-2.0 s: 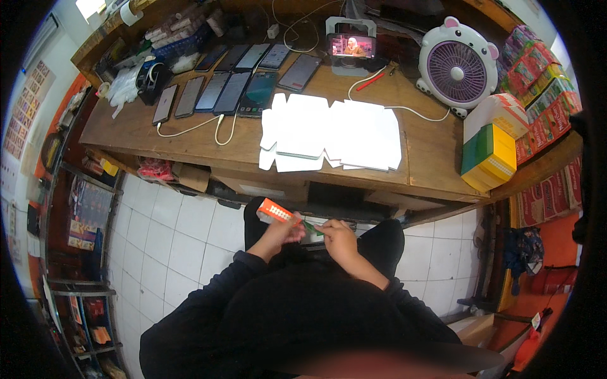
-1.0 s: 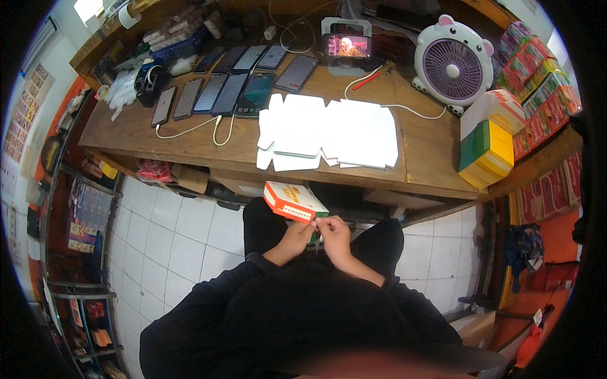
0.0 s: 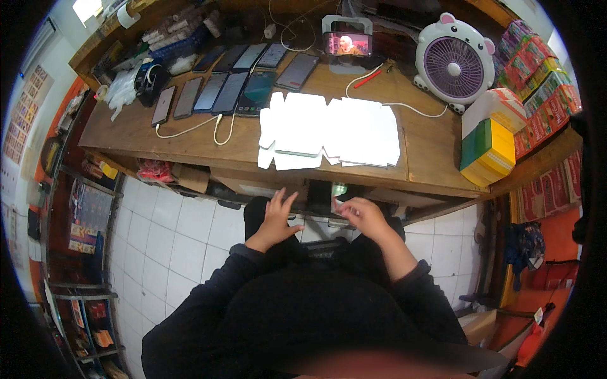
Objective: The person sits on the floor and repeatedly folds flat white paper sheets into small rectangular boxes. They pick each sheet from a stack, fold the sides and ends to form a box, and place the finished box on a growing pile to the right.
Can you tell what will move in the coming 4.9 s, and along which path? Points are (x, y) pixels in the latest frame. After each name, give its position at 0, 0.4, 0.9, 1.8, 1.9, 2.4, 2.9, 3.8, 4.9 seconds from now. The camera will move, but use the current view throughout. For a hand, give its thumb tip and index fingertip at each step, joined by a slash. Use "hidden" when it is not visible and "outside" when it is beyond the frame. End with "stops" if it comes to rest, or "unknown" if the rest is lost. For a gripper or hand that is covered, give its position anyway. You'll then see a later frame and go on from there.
printed paper food box: (327, 216) (325, 232) (330, 229) (332, 230) (333, 229) (330, 231) (310, 219) (321, 210) (331, 210)
left hand: (305, 228)/(301, 199) (317, 241)/(316, 237) (325, 247)/(324, 239) (327, 246)/(325, 244) (330, 242)/(328, 240) (317, 201)/(322, 202) (323, 206)/(325, 202) (300, 199)/(310, 199) (324, 233)/(323, 228)
right hand: (344, 214)/(343, 210) (339, 238)/(337, 235) (333, 255)/(331, 255) (331, 241)/(332, 239) (331, 233)/(334, 228) (335, 219)/(330, 214) (328, 208)/(330, 208) (337, 208)/(341, 199) (326, 229)/(327, 227)

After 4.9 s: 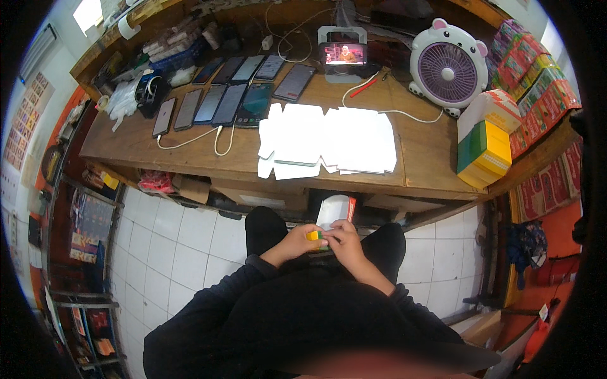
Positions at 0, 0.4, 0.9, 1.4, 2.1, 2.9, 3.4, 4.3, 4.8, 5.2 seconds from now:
printed paper food box: (331, 218) (337, 227) (324, 227) (317, 216) (323, 192) (486, 170) (492, 137) (486, 139) stops
printed paper food box: (327, 139) (327, 139) (327, 139) (327, 139) (327, 139) (327, 139) (327, 139) (325, 139) (325, 127) (356, 161)
left hand: (325, 241)/(324, 236) (331, 257)/(328, 251) (304, 185)/(315, 183) (299, 162)/(303, 170) (323, 177)/(317, 155) (331, 181)/(321, 146) (261, 172)/(260, 160) (263, 151)/(263, 139) (255, 147)/(255, 134) (259, 177)/(250, 162)
right hand: (327, 236)/(327, 234) (341, 225)/(354, 210) (352, 193)/(349, 179) (326, 180)/(326, 186) (335, 195)/(334, 169) (472, 231)/(474, 199) (498, 139)/(515, 129) (294, 166)/(284, 154) (296, 148)/(291, 143) (391, 176)/(391, 160)

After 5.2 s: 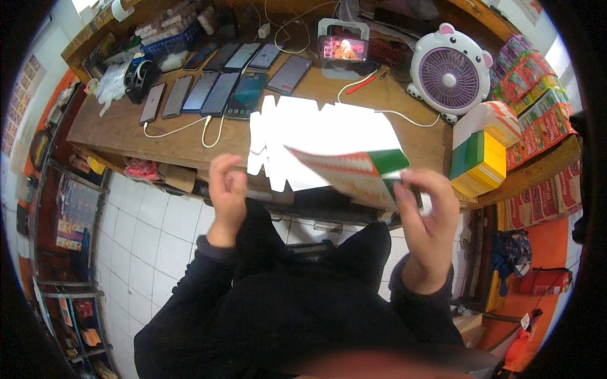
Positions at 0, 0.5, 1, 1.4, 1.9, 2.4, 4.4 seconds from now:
printed paper food box: (356, 172) (404, 229) (328, 233) (326, 233) (325, 232) (315, 238) (289, 224)
left hand: (248, 174)/(239, 157) (305, 184)/(304, 166) (299, 223)/(298, 224) (303, 234)/(305, 231) (308, 247)/(309, 244) (296, 239)/(294, 231) (295, 224)/(293, 226)
right hand: (389, 187)/(392, 172) (365, 241)/(362, 234) (316, 234)/(314, 231) (316, 241)/(315, 238) (311, 245)/(310, 242) (326, 220)/(325, 209) (315, 233)/(311, 227)

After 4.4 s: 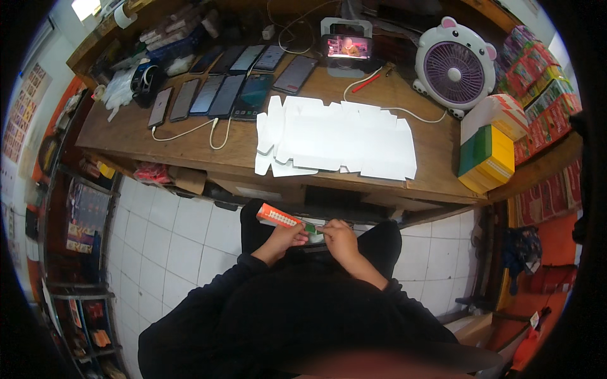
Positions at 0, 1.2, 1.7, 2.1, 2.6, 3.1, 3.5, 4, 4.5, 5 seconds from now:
printed paper food box: (298, 224) (299, 212) (288, 203) (323, 224) (318, 242) (318, 232) (319, 241) (332, 218) (325, 232) (309, 227)
left hand: (304, 224)/(303, 225) (314, 227)/(314, 225) (303, 218)/(306, 217) (298, 227)/(298, 221) (310, 247)/(306, 241) (313, 244)/(308, 237) (313, 252)/(313, 250) (332, 239)/(335, 231) (314, 206)/(316, 208) (320, 203)/(313, 202)
right hand: (325, 233)/(320, 226) (319, 222)/(321, 228) (317, 226)/(317, 216) (342, 213)/(348, 197) (327, 242)/(323, 239) (322, 253)/(321, 251) (324, 247)/(322, 248) (333, 221)/(336, 215) (334, 214)/(334, 210) (325, 210)/(328, 212)

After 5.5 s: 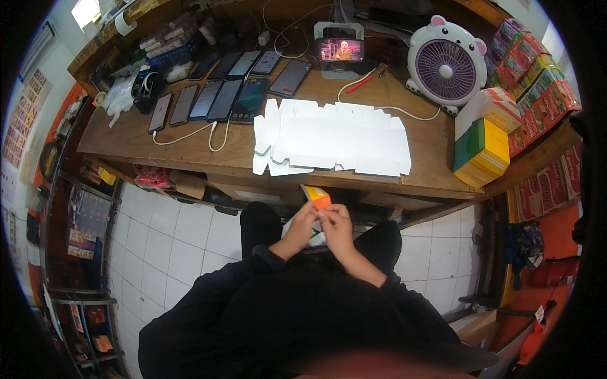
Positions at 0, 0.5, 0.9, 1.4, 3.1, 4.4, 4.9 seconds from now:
printed paper food box: (314, 213) (312, 228) (324, 218) (326, 216) (314, 221) (319, 190) (474, 153)
left hand: (315, 209)/(322, 206) (293, 208)/(297, 214) (314, 224)/(305, 220) (312, 233)/(318, 229) (302, 162)/(302, 174) (305, 177)/(306, 160) (320, 181)/(306, 143)
right hand: (318, 217)/(319, 211) (328, 219)/(328, 210) (325, 227)/(327, 222) (319, 235)/(320, 233) (327, 171)/(323, 181) (334, 206)/(347, 165) (452, 218)/(467, 197)

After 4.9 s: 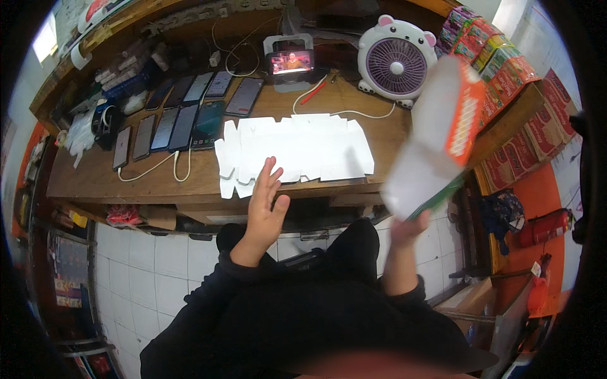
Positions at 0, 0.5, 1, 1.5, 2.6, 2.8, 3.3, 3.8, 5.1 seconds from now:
printed paper food box: (434, 142) (442, 122) stops
printed paper food box: (303, 149) (303, 149) (303, 149) (300, 146) (298, 233) (303, 229) (306, 240) (284, 238) (273, 226)
left hand: (289, 196)/(270, 161) (275, 227)/(271, 205) (276, 233)/(278, 214) (263, 238)/(262, 220) (279, 231)/(282, 234) (288, 248)/(292, 244) (288, 258)/(291, 253) (277, 242)/(281, 241) (282, 234)/(284, 227)
right hand: (423, 206)/(434, 183) (448, 121)/(462, 111) (364, 144)/(372, 128) (285, 171)/(277, 164) (300, 236)/(298, 233) (299, 251)/(297, 249) (293, 252)/(291, 249) (294, 239)/(296, 217) (288, 240)/(294, 240)

